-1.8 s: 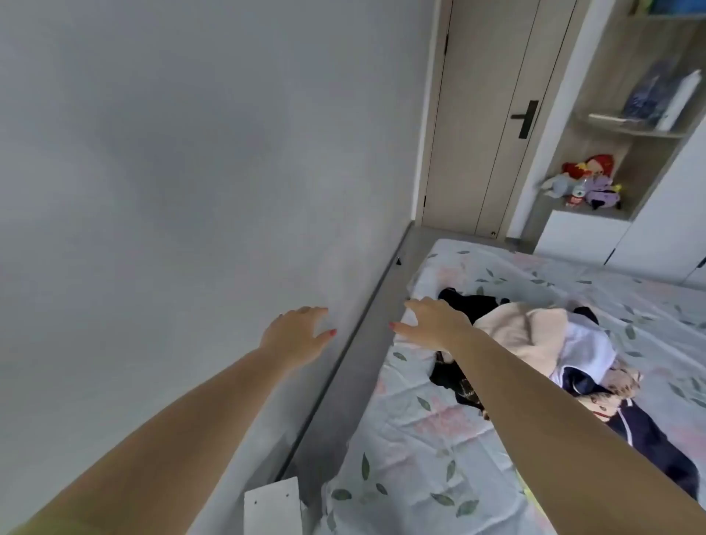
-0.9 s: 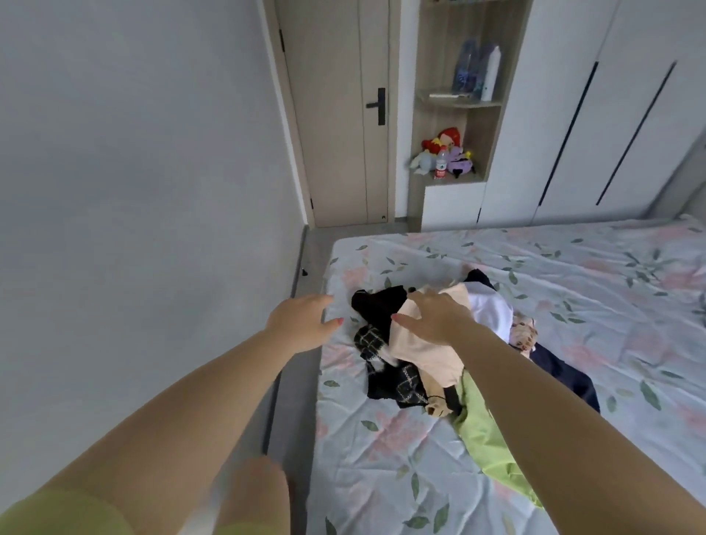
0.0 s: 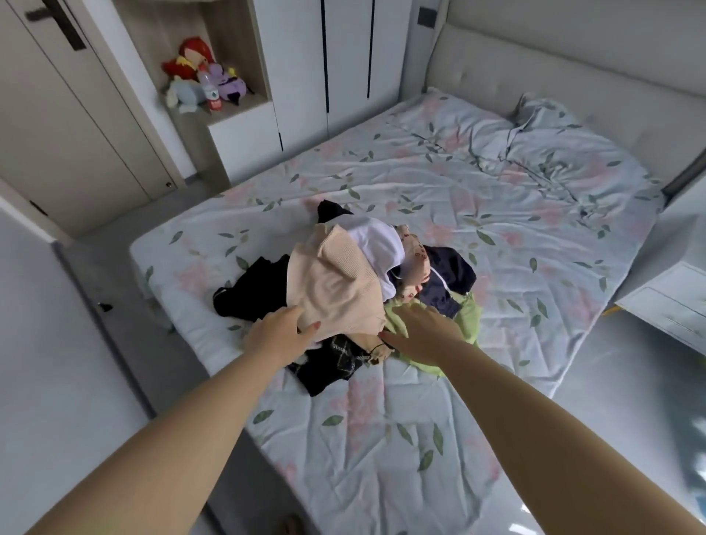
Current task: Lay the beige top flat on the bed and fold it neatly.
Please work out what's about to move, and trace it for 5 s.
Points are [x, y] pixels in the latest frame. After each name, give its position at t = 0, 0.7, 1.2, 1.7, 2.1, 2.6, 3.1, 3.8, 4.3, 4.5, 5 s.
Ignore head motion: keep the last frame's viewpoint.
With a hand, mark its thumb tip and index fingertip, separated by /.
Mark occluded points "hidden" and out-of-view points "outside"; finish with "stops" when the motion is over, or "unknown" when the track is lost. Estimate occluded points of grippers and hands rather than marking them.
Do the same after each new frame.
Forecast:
beige ribbed top: [334, 281] [334, 281] [334, 281] [334, 281] [334, 281] [334, 281] [334, 281] [355, 369] [363, 395] [366, 405] [377, 430]
left hand: [316, 321]/[303, 313] [357, 426]/[350, 404] [359, 431]/[352, 408] [361, 465]/[354, 439] [356, 428]/[356, 408] [333, 397]/[329, 384] [329, 335]/[319, 322] [373, 428]/[372, 428] [396, 457]/[396, 440] [352, 411]/[337, 392] [376, 428]/[370, 423]
right hand: [380, 331]/[393, 310] [393, 429]/[400, 402] [393, 430]/[398, 404] [397, 481]/[397, 450] [401, 460]/[395, 433] [405, 411]/[403, 398] [417, 410]/[417, 391] [405, 418]/[401, 409] [396, 421]/[391, 416] [398, 434]/[393, 430] [403, 436]/[397, 439]

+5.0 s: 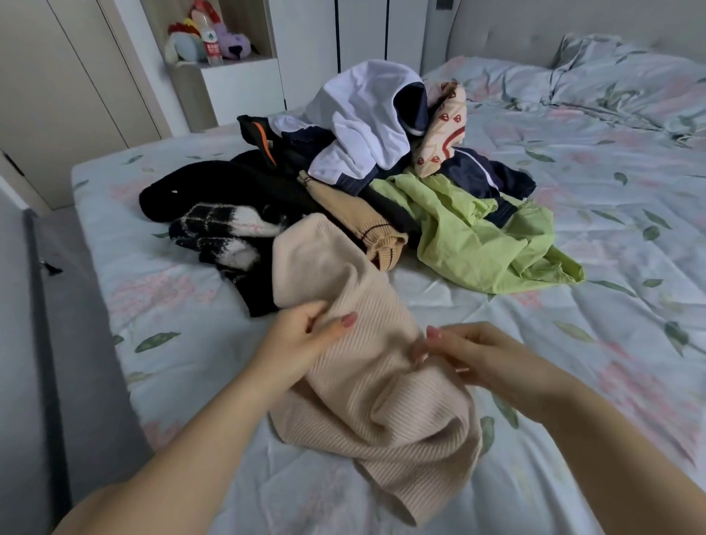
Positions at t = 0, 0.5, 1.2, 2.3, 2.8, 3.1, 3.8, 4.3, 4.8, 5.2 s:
beige ribbed top: [370, 364] [364, 394] [375, 452] hidden hidden [355, 339] [391, 457] [387, 440] [392, 423] [388, 415]
pile of mixed clothes: [359, 199] [359, 199] [359, 199] [332, 170] [336, 158] [340, 167] stops
left hand: [360, 316]/[351, 325] [308, 276]/[315, 261] [379, 381]/[360, 391] [338, 192]/[314, 160] [331, 184]/[312, 160] [318, 212]/[313, 198] [388, 365]/[367, 366] [358, 304]/[348, 323] [377, 375]/[364, 362] [349, 293]/[363, 296]
right hand: [425, 332]/[411, 359] [391, 379]/[389, 363] [385, 416]/[378, 391] [338, 196]/[358, 157] [346, 188]/[361, 155] [343, 218]/[348, 194] [396, 387]/[411, 340] [414, 358]/[433, 358] [479, 314]/[484, 335] [461, 324]/[466, 314]

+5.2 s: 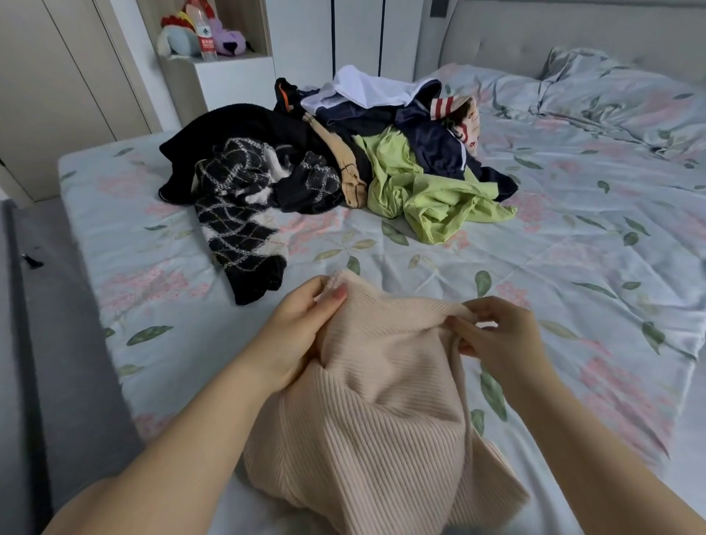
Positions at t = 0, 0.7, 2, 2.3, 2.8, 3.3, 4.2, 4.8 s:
beige ribbed top: [381, 408] [383, 438] [370, 370] [378, 198] outside [356, 272] [363, 353] [368, 347]
left hand: [348, 287]/[360, 290] [382, 373]/[395, 335] [294, 294]/[259, 308] [266, 49]/[228, 65] outside [255, 356]/[235, 360] [248, 445]/[200, 466] [329, 382]/[308, 329]
right hand: [452, 319]/[457, 310] [422, 333]/[426, 344] [493, 245]/[508, 270] outside/[563, 18] outside [452, 344]/[473, 350] [473, 461]/[529, 482] [411, 397]/[410, 341]

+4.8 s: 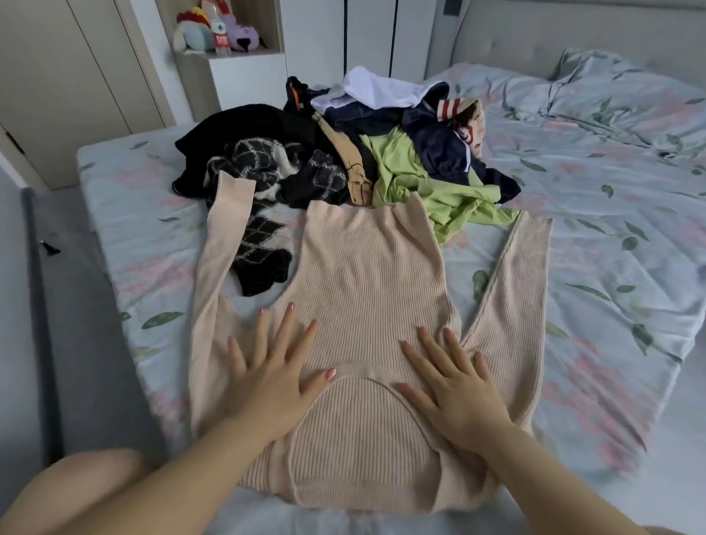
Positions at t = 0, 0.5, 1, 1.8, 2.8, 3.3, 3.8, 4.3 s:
beige ribbed top: [370, 336] [370, 336] [360, 339] [365, 345] [355, 342] [370, 332] stops
left hand: [328, 369]/[311, 320] [235, 306]/[228, 294] [210, 299]/[199, 311] [299, 319]/[298, 320] [276, 340]/[247, 338] [281, 340]/[251, 339] [269, 352]/[252, 338] [269, 358]/[249, 329]
right hand: [405, 386]/[406, 335] [423, 356]/[427, 310] [392, 354]/[390, 328] [390, 330]/[376, 326] [337, 233]/[343, 237] [412, 248]/[444, 222] [409, 234]/[418, 194] [440, 257]/[439, 253]

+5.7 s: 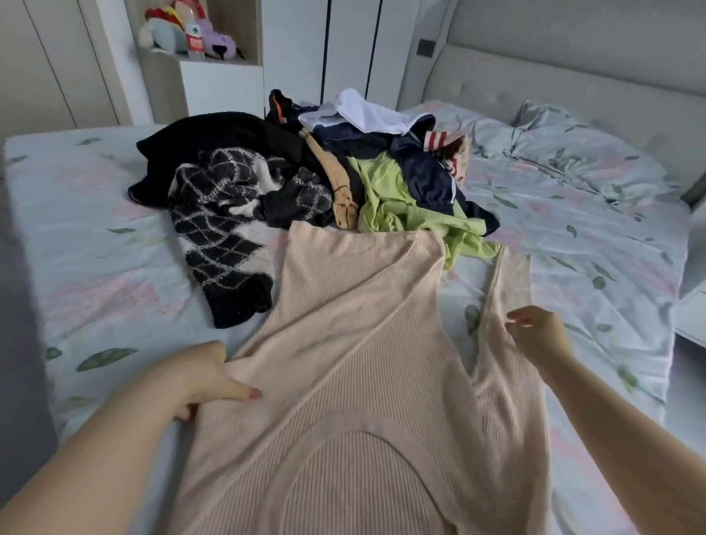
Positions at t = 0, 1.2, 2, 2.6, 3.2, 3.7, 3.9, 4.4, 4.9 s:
beige ribbed top: [359, 375] [365, 387] [370, 399] [408, 391] [365, 365] [367, 366] [371, 367] [372, 363] [376, 356]
left hand: [263, 397]/[228, 371] [350, 335]/[344, 340] [428, 358]/[430, 331] [460, 295]/[458, 294] [303, 280]/[296, 263] [320, 265]/[309, 240] [321, 268]/[310, 239] [318, 257]/[312, 226] [326, 264]/[316, 231]
right hand: [510, 327]/[506, 319] [389, 442]/[344, 408] [431, 452]/[435, 459] [462, 460]/[473, 496] [458, 449]/[473, 464] [459, 414]/[474, 407] [488, 409]/[513, 412] [496, 407]/[523, 406] [489, 398]/[516, 400]

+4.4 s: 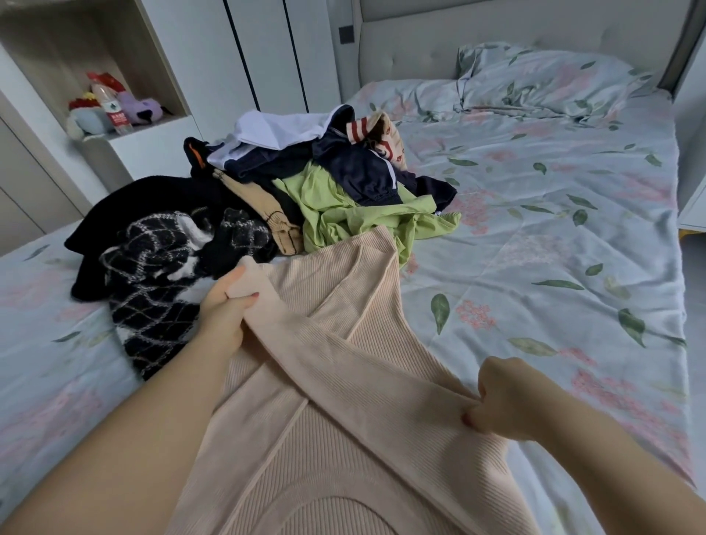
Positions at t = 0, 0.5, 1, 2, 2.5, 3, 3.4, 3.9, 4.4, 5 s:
beige ribbed top: [331, 403] [338, 391] [339, 396] [321, 474] [320, 474] [324, 455] [324, 459] [323, 460] [326, 453] [329, 454]
left hand: [256, 300]/[243, 269] [271, 302]/[254, 271] [271, 329]/[246, 302] outside outside [181, 455]/[174, 463] [188, 457]/[182, 467] [188, 461]/[181, 469] [196, 461]/[179, 468] [207, 491]/[194, 479]
right hand: [476, 412]/[499, 408] [464, 405]/[490, 401] [458, 421]/[490, 393] outside/[506, 530] [463, 449]/[497, 461] [462, 392]/[458, 403] [458, 407]/[461, 419] [464, 399]/[483, 415] [469, 396]/[505, 409] [458, 427]/[474, 390]

